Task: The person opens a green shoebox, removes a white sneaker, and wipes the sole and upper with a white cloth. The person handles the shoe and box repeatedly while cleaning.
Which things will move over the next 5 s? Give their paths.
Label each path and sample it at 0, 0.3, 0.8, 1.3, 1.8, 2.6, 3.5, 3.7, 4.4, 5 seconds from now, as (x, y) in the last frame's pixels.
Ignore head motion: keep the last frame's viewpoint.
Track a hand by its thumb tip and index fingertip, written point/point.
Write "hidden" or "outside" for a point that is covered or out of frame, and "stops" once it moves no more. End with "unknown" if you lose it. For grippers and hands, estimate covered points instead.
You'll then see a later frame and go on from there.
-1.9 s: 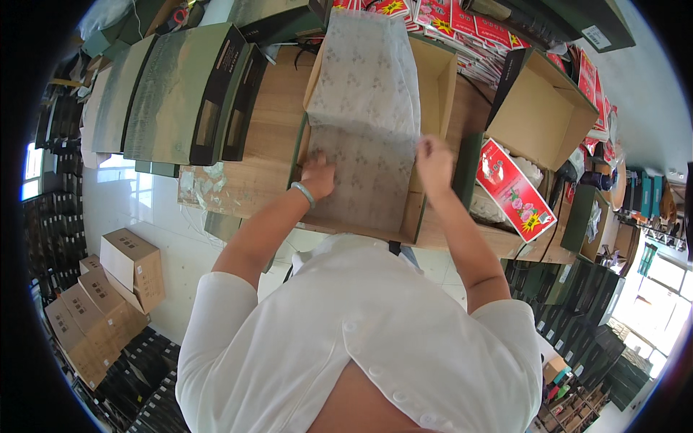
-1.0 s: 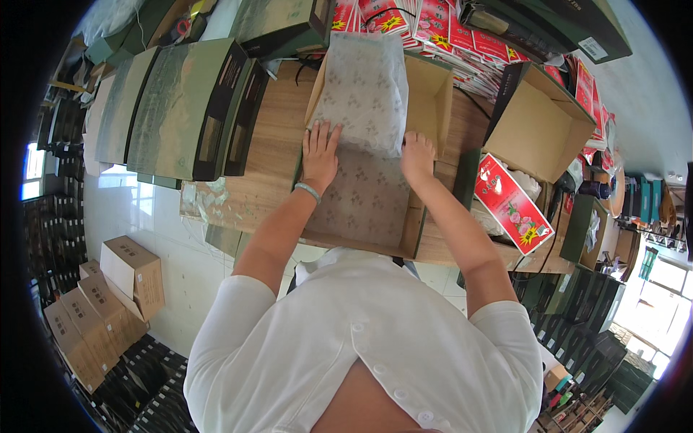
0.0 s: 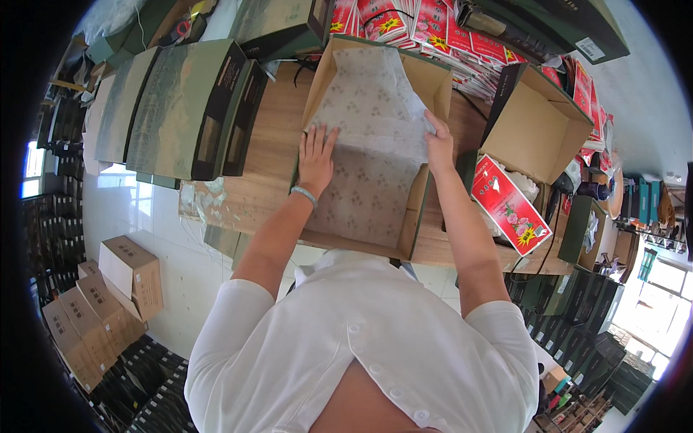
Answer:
red printed packet: (511, 206) (511, 206) (511, 206) (511, 206) (511, 206) (509, 205) (399, 294) (387, 288) (405, 244) (376, 189)
left hand: (328, 157)/(335, 128) (330, 158)/(335, 128) (325, 224)/(331, 185) (311, 225)/(322, 188) (338, 183)/(331, 163) (321, 213)/(324, 202) (335, 338)/(349, 342) (324, 341)/(333, 337) (361, 293)/(366, 269) (315, 219)/(306, 200)
right hand: (426, 135)/(433, 109) (426, 141)/(434, 111) (379, 230)/(380, 188) (382, 236)/(377, 193) (379, 193)/(387, 177) (518, 206)/(529, 199) (436, 290)/(440, 287) (427, 285)/(431, 281) (439, 254)/(440, 249) (401, 186)/(405, 180)

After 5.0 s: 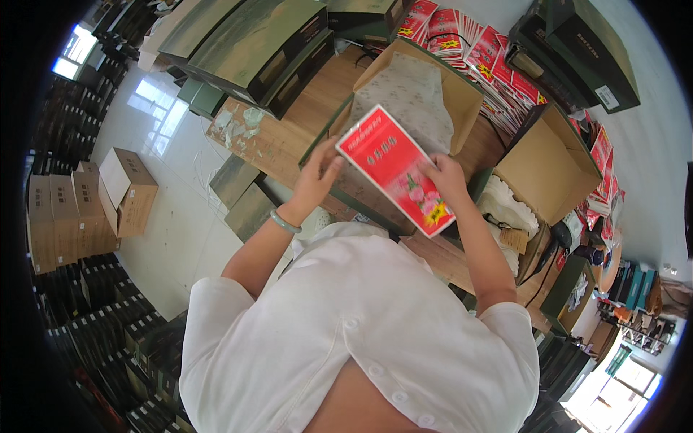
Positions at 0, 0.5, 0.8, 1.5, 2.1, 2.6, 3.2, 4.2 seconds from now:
red printed packet: (396, 170) (359, 184) (359, 186) (351, 181) stops
white sneaker with brown tag: (505, 249) (505, 249) (505, 249) (490, 245) (476, 249) (507, 236) (477, 240) (452, 236)
open green shoebox: (525, 197) (525, 197) (525, 197) (525, 197) (514, 208) (514, 209) (508, 206) (508, 206)
left hand: (339, 161)/(337, 145) (324, 185)/(327, 168) (324, 185)/(333, 173) (320, 184)/(326, 177) (376, 193)/(389, 177) (426, 240)/(439, 231) (395, 184)/(407, 146) (376, 191)/(396, 176)
right hand: (421, 166)/(425, 165) (364, 174)/(371, 167) (386, 181)/(401, 158) (474, 248)/(488, 224) (459, 248)/(478, 230) (497, 242)/(526, 239) (497, 218)/(491, 205) (465, 203)/(446, 196)

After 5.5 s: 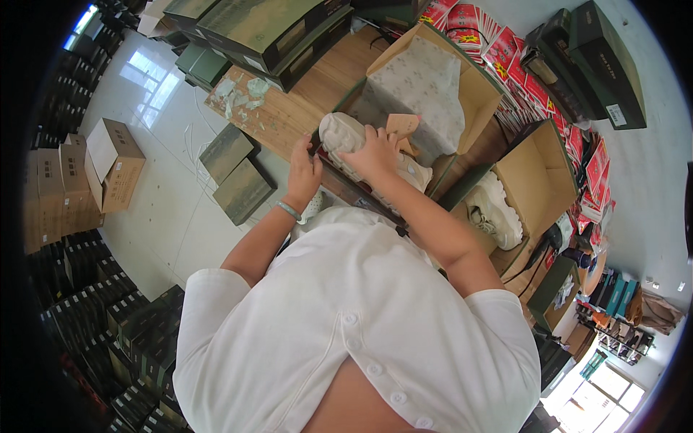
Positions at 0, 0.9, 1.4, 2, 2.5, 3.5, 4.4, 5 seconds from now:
white sneaker with brown tag: (374, 155) (366, 168) (378, 177) stops
white sneaker: (495, 210) (495, 210) (498, 206) (494, 206) (494, 204) (488, 217) (476, 233) (479, 147)
open green shoebox: (511, 201) (511, 201) (511, 201) (512, 199) (512, 196) (501, 207) (497, 214) (515, 208)
left hand: (315, 157)/(307, 134) (313, 155)/(307, 133) (383, 152)/(378, 135) (369, 141)/(372, 132) (377, 148)/(376, 141) (373, 143)/(373, 140) (367, 142)/(368, 124) (415, 130)/(432, 121)
right hand: (342, 156)/(368, 128) (329, 163)/(354, 135) (493, 211)/(509, 201) (496, 221)/(514, 211) (485, 224)/(514, 204) (481, 229)/(500, 219) (469, 245)/(479, 242) (472, 172)/(485, 154)

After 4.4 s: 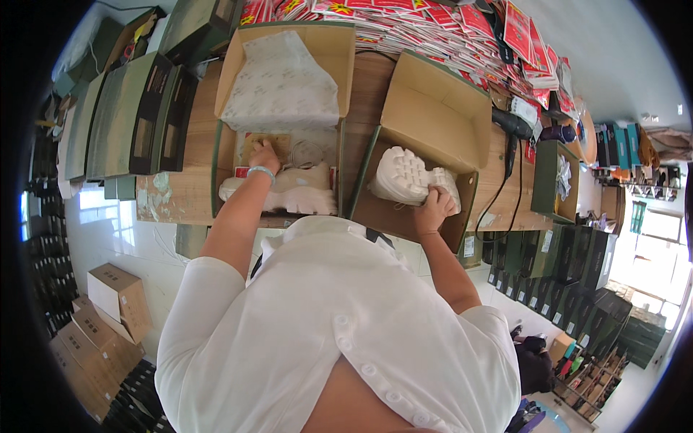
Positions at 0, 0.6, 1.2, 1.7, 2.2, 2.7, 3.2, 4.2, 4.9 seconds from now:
white sneaker: (415, 182) (289, 130) (237, 149) (262, 168) (370, 255) (523, 236) (521, 179) (525, 154) (514, 155)
open green shoebox: (427, 149) (391, 152) (391, 152) (391, 152) (391, 152) (391, 152) (424, 142) (406, 130) (406, 130)
left hand: (273, 159)/(265, 143) (268, 138)/(284, 115) (261, 138)/(254, 121) (216, 163)/(254, 154) (279, 313)/(327, 197) (486, 279)/(475, 228) (472, 214)/(465, 195) (534, 203)/(492, 185) (528, 209)/(488, 195)
right hand: (422, 195)/(428, 187) (334, 141)/(322, 119) (292, 154)/(266, 127) (313, 155)/(298, 145) (415, 243)/(416, 228) (516, 221)/(529, 211) (448, 208)/(460, 194) (516, 114)/(518, 113) (519, 115)/(518, 111)

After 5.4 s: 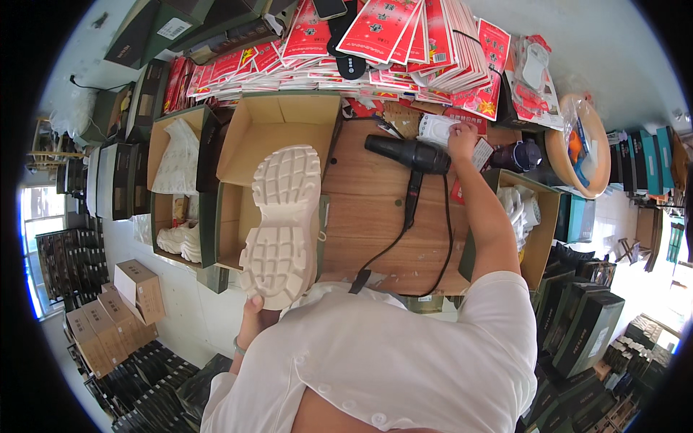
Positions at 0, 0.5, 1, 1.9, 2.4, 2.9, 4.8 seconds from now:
white sneaker: (281, 226) (288, 235) (271, 279) (271, 292) (279, 294) (282, 298) (284, 307)
white cleaning cloth: (456, 130) (429, 192) (260, 334) (255, 344) (271, 344) (275, 348) (281, 352)
left hand: (255, 298)/(272, 264) (270, 311)/(280, 267) (264, 340)/(260, 279) (265, 348)/(257, 288) (270, 347)/(261, 288) (270, 348)/(264, 289) (272, 353)/(266, 295)
right hand: (454, 129)/(454, 124) (425, 152)/(419, 149) (272, 328)/(263, 330) (264, 341)/(256, 343) (277, 340)/(269, 341) (281, 345)/(270, 345) (286, 350)/(277, 349)

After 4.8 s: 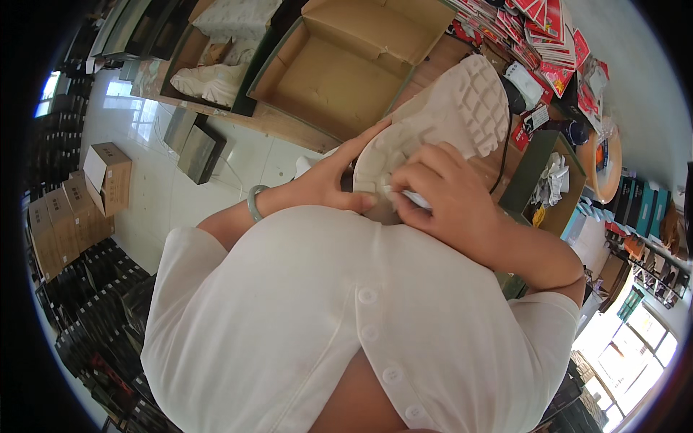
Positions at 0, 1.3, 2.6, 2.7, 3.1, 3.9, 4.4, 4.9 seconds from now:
white sneaker: (433, 132) hidden (434, 130) (439, 122) (424, 120) (434, 120) (435, 139) (435, 142)
white cleaning cloth: (403, 196) (397, 169) (396, 139) (397, 158) (445, 142) (363, 129) (385, 137) (387, 139)
right hand: (408, 195)/(408, 186) (386, 166)/(386, 157) (387, 142)/(388, 133) (407, 131)/(411, 124) (480, 122)/(489, 105) (386, 138)/(376, 130) (403, 137)/(399, 129) (405, 142)/(401, 133)

